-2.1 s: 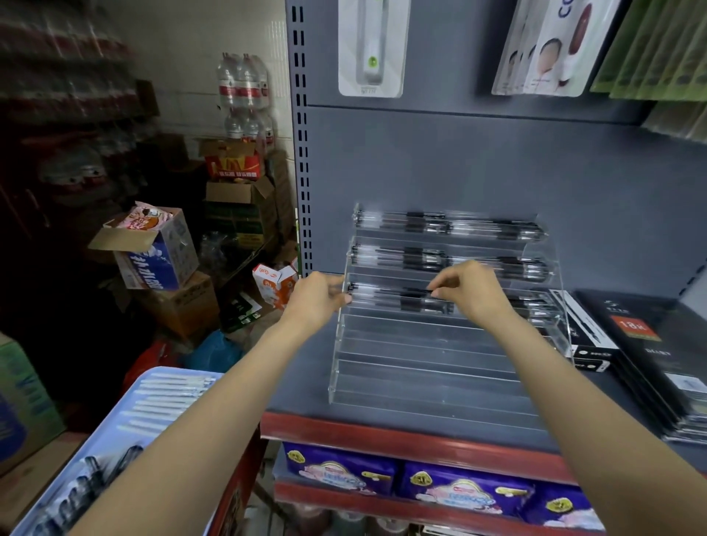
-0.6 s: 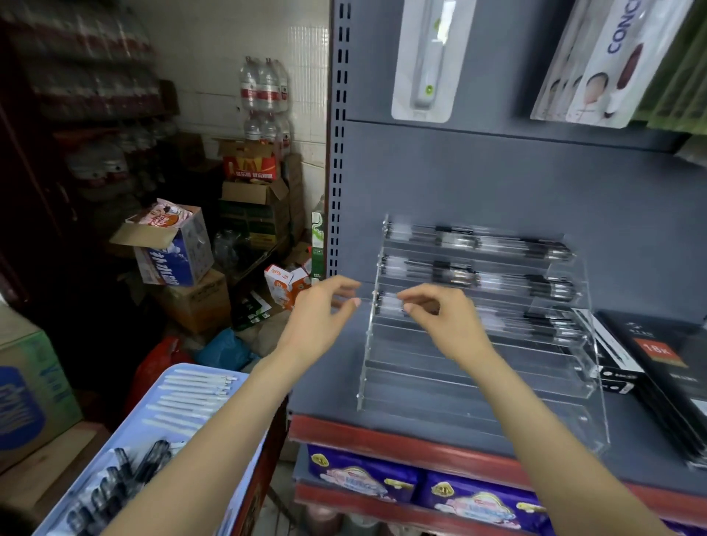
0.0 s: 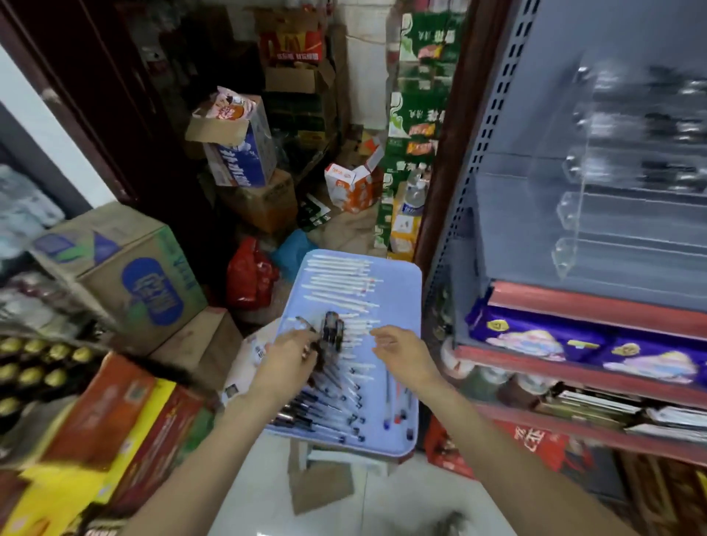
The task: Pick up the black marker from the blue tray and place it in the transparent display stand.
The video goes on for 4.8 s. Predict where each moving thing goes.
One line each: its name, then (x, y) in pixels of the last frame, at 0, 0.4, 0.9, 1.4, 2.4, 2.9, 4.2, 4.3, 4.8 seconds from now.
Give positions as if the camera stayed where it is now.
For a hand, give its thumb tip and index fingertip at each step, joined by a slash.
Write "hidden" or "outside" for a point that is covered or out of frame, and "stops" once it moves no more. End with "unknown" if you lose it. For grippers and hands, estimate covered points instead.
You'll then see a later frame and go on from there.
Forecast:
clear pen with black grip: hidden hidden (342, 325) (380, 284) outside (640, 202) hidden hidden hidden
clear pen with black grip: hidden hidden hidden (374, 301) (598, 165) (595, 166) (652, 206) (645, 207) (639, 211)
left hand: (315, 349)/(319, 332) (308, 370)/(310, 333) (308, 360)/(314, 328) (360, 312)/(366, 302) (598, 171)/(586, 187) (592, 166)/(576, 187) (593, 194)/(585, 162) stops
right hand: (374, 348)/(368, 337) (336, 354)/(345, 343) (348, 346)/(348, 348) (373, 314)/(375, 308) outside (676, 200)/(683, 196) (700, 204)/(701, 196) (690, 207)/(691, 202) (682, 215)/(677, 210)

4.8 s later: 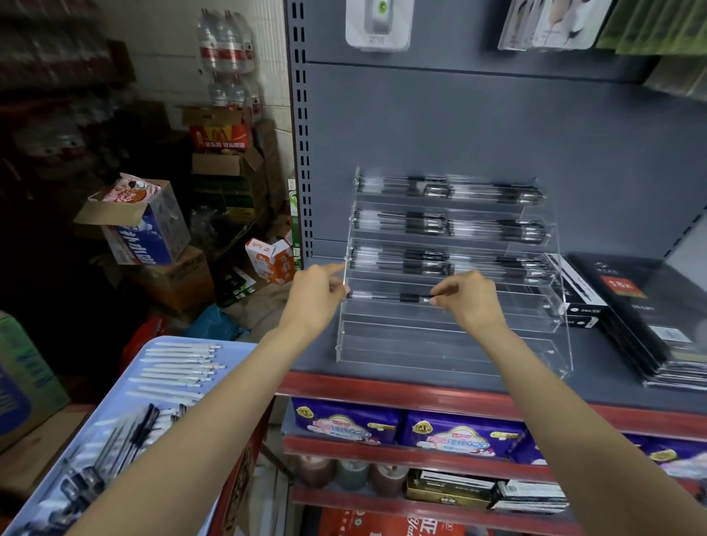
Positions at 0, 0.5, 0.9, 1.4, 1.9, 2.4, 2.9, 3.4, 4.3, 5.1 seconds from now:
clear pen with black grip: (393, 297) (378, 299) (378, 299) (378, 299) (378, 299) (378, 299) (378, 299) hidden hidden hidden
clear pen with black grip: hidden hidden hidden (183, 431) (171, 385) (268, 329) (421, 281) (396, 296) (401, 300) hidden
clear pen with black grip: hidden hidden hidden hidden (149, 389) (253, 332) (338, 267) (362, 265) (398, 281) (395, 300)
left hand: (346, 284)/(342, 256) (326, 293)/(327, 271) (129, 393)/(140, 386) (103, 468)/(125, 428) (131, 423)/(151, 402) (238, 348)/(236, 352) (317, 291)/(319, 294) (339, 284)/(338, 289) (369, 281)/(371, 277) (352, 294)/(343, 263)
right hand: (433, 299)/(432, 294) (381, 289)/(374, 284) (174, 401)/(170, 391) (169, 455)/(185, 438) (135, 408)/(142, 422) (263, 318)/(266, 310) (452, 274)/(458, 275) (426, 294)/(424, 290) (430, 274)/(425, 270) (426, 298)/(425, 304)

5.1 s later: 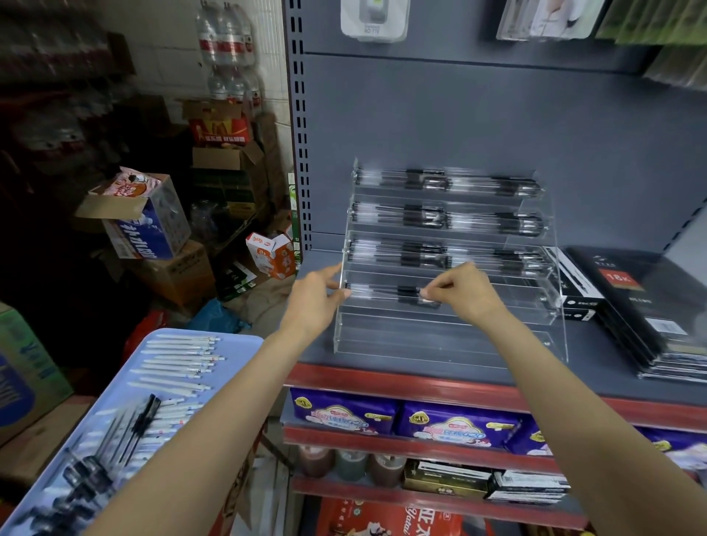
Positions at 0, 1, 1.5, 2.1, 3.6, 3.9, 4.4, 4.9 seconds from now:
clear pen with black grip: hidden hidden (145, 418) (142, 398) (396, 283) (389, 289) (397, 289) hidden
clear pen with black grip: hidden hidden hidden (132, 404) (361, 254) (369, 258) (391, 267) (391, 289)
left hand: (349, 286)/(341, 255) (104, 391)/(111, 389) (91, 462)/(110, 416) (93, 416)/(114, 398) (337, 273)/(337, 279) (341, 274)/(340, 280) (360, 270)/(361, 264) (339, 278)/(340, 261)
right hand: (423, 290)/(423, 296) (150, 401)/(146, 398) (123, 434)/(160, 407) (136, 409)/(128, 417) (427, 281)/(426, 275) (422, 283)/(417, 283) (423, 269)/(418, 256) (429, 288)/(430, 283)

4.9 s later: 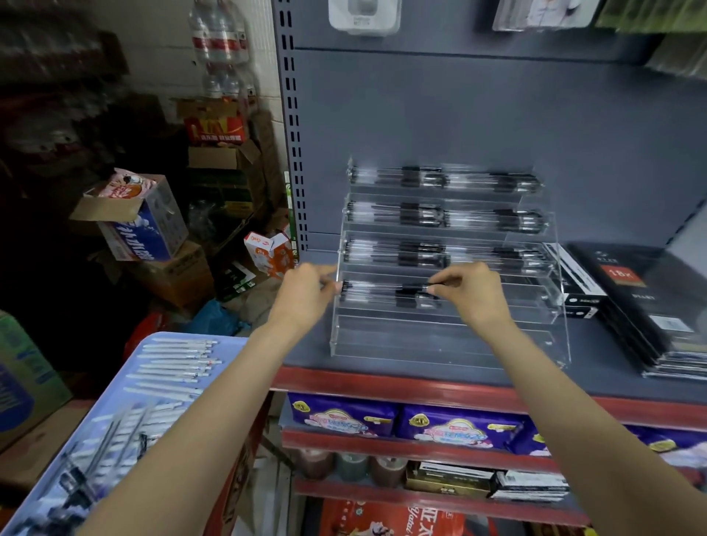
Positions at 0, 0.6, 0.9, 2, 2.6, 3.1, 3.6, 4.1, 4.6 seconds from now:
clear pen with black grip: (389, 290) (362, 291) hidden hidden hidden hidden hidden hidden hidden
clear pen with black grip: hidden hidden hidden (103, 490) (106, 480) (115, 419) (257, 307) (398, 265) (390, 286)
clear pen with black grip: hidden hidden hidden hidden (101, 478) (100, 401) (242, 317) (320, 264) (328, 272)
clear pen with black grip: hidden hidden hidden hidden (99, 478) (99, 397) (240, 319) (318, 266) (325, 274)
left hand: (335, 279)/(336, 261) (318, 283)/(316, 267) (197, 343)/(206, 330) (54, 497)/(89, 460) (61, 487)/(95, 447) (124, 410)/(142, 426) (233, 335)/(231, 349) (310, 269)/(313, 263) (328, 286)/(317, 298)
right hand: (428, 288)/(429, 283) (376, 290)/(372, 282) (234, 352)/(224, 343) (117, 516)/(129, 498) (117, 489)/(131, 479) (119, 427)/(121, 421) (260, 316)/(274, 290) (442, 265)/(440, 261) (425, 287)/(423, 282)

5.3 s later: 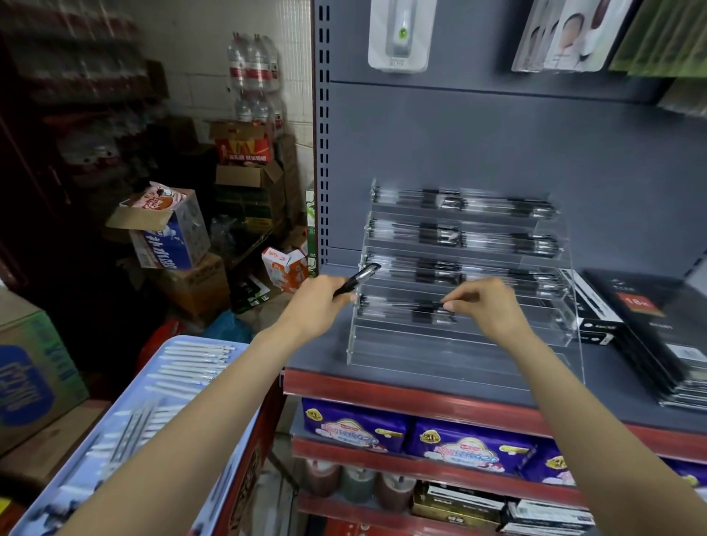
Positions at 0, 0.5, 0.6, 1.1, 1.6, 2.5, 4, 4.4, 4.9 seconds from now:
clear pen with black grip: (353, 281) (361, 278) (362, 277) (391, 288) (422, 306) (418, 307) hidden hidden hidden
clear pen with black grip: (351, 283) (358, 280) (358, 279) (380, 291) (368, 276) (384, 303) (400, 298) hidden hidden
left hand: (354, 293)/(341, 305) (357, 289)/(349, 302) (357, 288)/(350, 298) (392, 301)/(383, 313) (364, 283)/(361, 284) (375, 309)/(368, 320) (361, 293)/(355, 259) (315, 297)/(316, 292) (70, 440)/(78, 441)
right hand: (445, 305)/(442, 303) (435, 309)/(433, 307) (434, 310)/(432, 307) (413, 292)/(408, 283) (467, 301)/(461, 297) (441, 306)/(446, 320) (437, 294)/(430, 292) (354, 301)/(348, 290) (133, 445)/(140, 428)

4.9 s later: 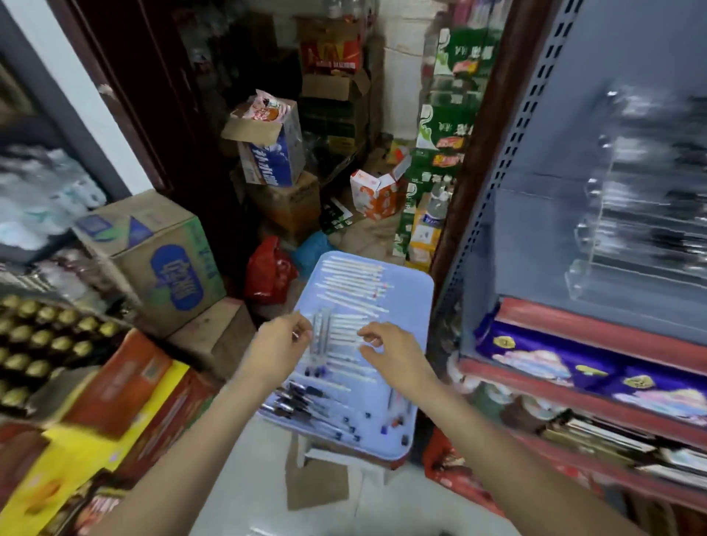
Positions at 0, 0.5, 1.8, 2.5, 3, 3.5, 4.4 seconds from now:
clear pen with black grip: hidden (313, 398) (398, 296) outside outside (681, 230) (656, 235)
bunch of black pens: hidden (302, 400) (392, 281) outside (659, 180) (634, 191) (640, 192)
clear pen with black grip: hidden hidden hidden hidden (663, 178) (638, 190) (646, 191)
left hand: (306, 331)/(309, 333) (284, 400)/(295, 369) (395, 295)/(407, 301) (681, 254)/(669, 268) (647, 195)/(633, 201) (617, 205)/(612, 217) (623, 205)/(618, 216)
right hand: (360, 344)/(356, 330) (326, 407)/(329, 389) (393, 317)/(398, 322) outside outside outside outside

